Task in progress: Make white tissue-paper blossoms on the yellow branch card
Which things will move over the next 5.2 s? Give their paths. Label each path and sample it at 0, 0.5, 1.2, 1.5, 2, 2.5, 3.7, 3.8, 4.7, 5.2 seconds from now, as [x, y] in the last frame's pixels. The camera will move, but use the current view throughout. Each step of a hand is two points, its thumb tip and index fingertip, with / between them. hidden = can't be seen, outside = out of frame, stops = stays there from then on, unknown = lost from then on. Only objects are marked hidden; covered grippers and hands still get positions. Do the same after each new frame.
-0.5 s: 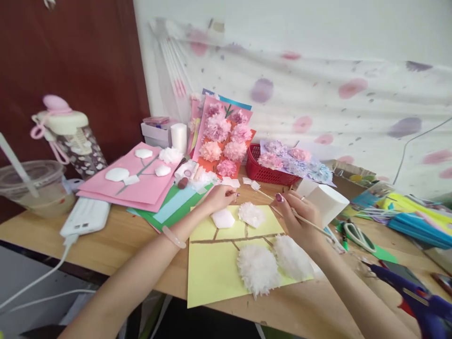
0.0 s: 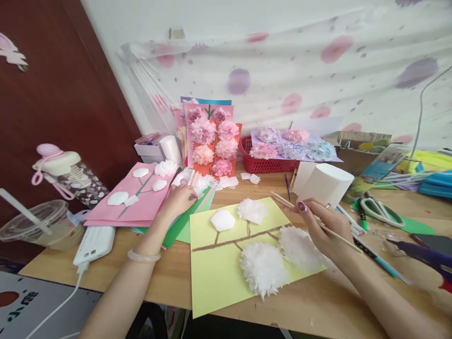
thin wooden stick: [316, 222] [326, 234] [274, 244] [275, 249] [274, 254] [267, 249] [257, 267] [263, 264] [315, 233] [317, 235]
left hand: [196, 198]/[198, 202] [217, 220]/[220, 223] [232, 213]/[237, 217] [233, 213]/[239, 216] [235, 215]/[238, 220] [237, 213]/[240, 211] [236, 234]/[238, 214] [232, 224]/[236, 212] [202, 185]/[200, 182] [201, 180]/[198, 180]
right hand: [300, 207]/[296, 218] [309, 214]/[296, 226] [258, 230]/[258, 239] [259, 233]/[259, 242] [259, 236]/[258, 246] [252, 234]/[258, 244] [241, 245]/[247, 257] [248, 246]/[251, 256] [298, 219]/[288, 221] [300, 219]/[290, 222]

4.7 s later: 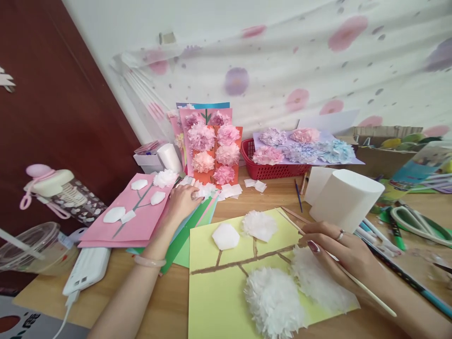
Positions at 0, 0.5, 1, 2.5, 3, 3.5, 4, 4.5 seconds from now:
thin wooden stick: [338, 263] [342, 268] [314, 243] [321, 256] [314, 254] [302, 225] [291, 223] [291, 223]
small white tissue square: hidden [195, 194] [240, 226] [253, 243] [253, 238] [244, 227] [250, 228] [248, 222]
left hand: [201, 197]/[200, 193] [199, 192]/[197, 191] [238, 229]/[241, 222] [257, 247]/[259, 230] [255, 242]/[255, 224] [244, 228]/[239, 207] [253, 230]/[244, 209] [246, 226]/[245, 205]
right hand: [313, 242]/[301, 244] [317, 243]/[304, 246] [307, 220]/[294, 244] [311, 228]/[302, 258] [305, 231]/[295, 255] [292, 200]/[286, 231] [288, 200]/[276, 225] [284, 204]/[276, 225]

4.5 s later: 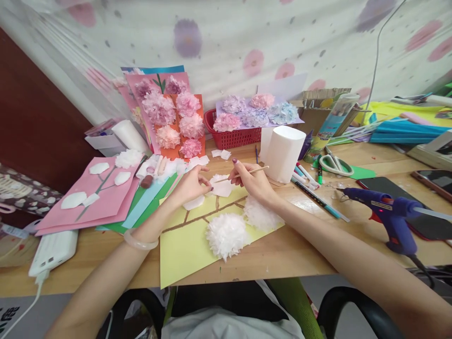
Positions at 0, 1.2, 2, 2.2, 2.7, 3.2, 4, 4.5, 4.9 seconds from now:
thin wooden stick: [240, 175] [216, 161] [273, 174] [274, 182] [272, 181] [269, 181] [248, 182] [260, 180] [254, 183]
small white tissue square: hidden hidden hidden hidden [171, 163] [176, 169] [216, 190] stops
left hand: [209, 188]/[209, 171] [205, 197]/[206, 180] unknown
right hand: [233, 159]/[230, 180] [202, 148]/[209, 172] [262, 163]/[257, 174] [261, 170]/[256, 178] [259, 169]/[254, 181] [258, 169]/[254, 181] [251, 161]/[249, 184] [263, 158]/[260, 183] [259, 160]/[255, 184]

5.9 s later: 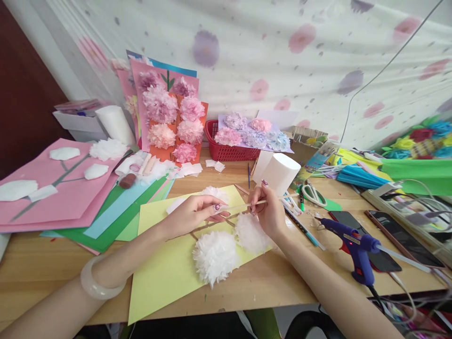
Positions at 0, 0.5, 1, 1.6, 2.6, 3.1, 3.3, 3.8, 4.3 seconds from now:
thin wooden stick: [254, 204] [268, 199] [259, 202] [258, 204] [266, 198] [265, 199] [248, 194] [239, 184] [238, 188]
small white tissue square: [219, 210] [218, 203] [217, 207] [216, 211] [213, 200] [203, 197] [203, 200] [201, 202] [205, 199]
left hand: [223, 207]/[228, 208] [222, 206]/[224, 194] [223, 209]/[228, 199] [220, 216]/[230, 196] [215, 199]/[208, 186] [204, 194]/[196, 172] [202, 199]/[197, 179] [199, 208]/[198, 186] [206, 202]/[203, 181]
right hand: [261, 182]/[254, 204] [277, 179]/[270, 201] [265, 180]/[262, 204] [264, 181]/[258, 206] [274, 180]/[266, 201] [269, 180]/[257, 202] [250, 173]/[242, 198] [236, 165]/[230, 189] [238, 170]/[230, 192]

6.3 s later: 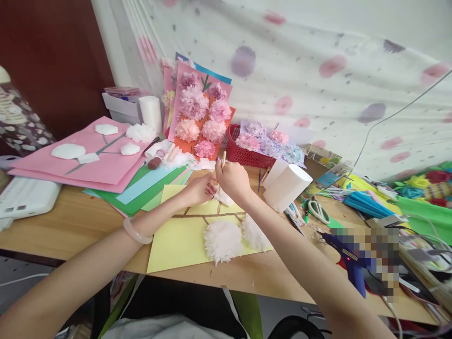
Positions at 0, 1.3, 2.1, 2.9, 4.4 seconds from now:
thin wooden stick: [222, 171] [280, 199] [266, 194] [266, 195] [255, 204]
small white tissue square: hidden [167, 149] [172, 156] [219, 190] [230, 200]
left hand: [210, 196]/[220, 182] [163, 154]/[169, 150] [172, 158]/[171, 160] [217, 197]/[221, 187] [233, 201]/[220, 194]
right hand: [217, 162]/[218, 173] [270, 183]/[261, 190] [263, 189]/[258, 195] [272, 187]/[251, 196] [240, 203]/[248, 204]

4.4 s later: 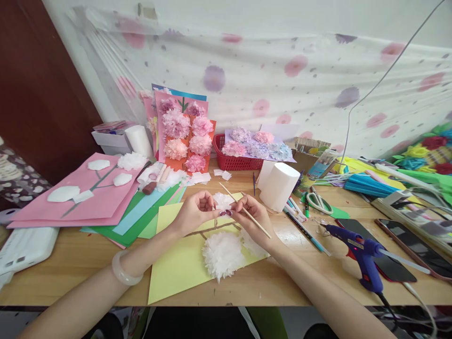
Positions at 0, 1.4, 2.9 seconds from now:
left hand: [224, 212]/[210, 207] [225, 220]/[222, 214] [221, 215]/[219, 197]

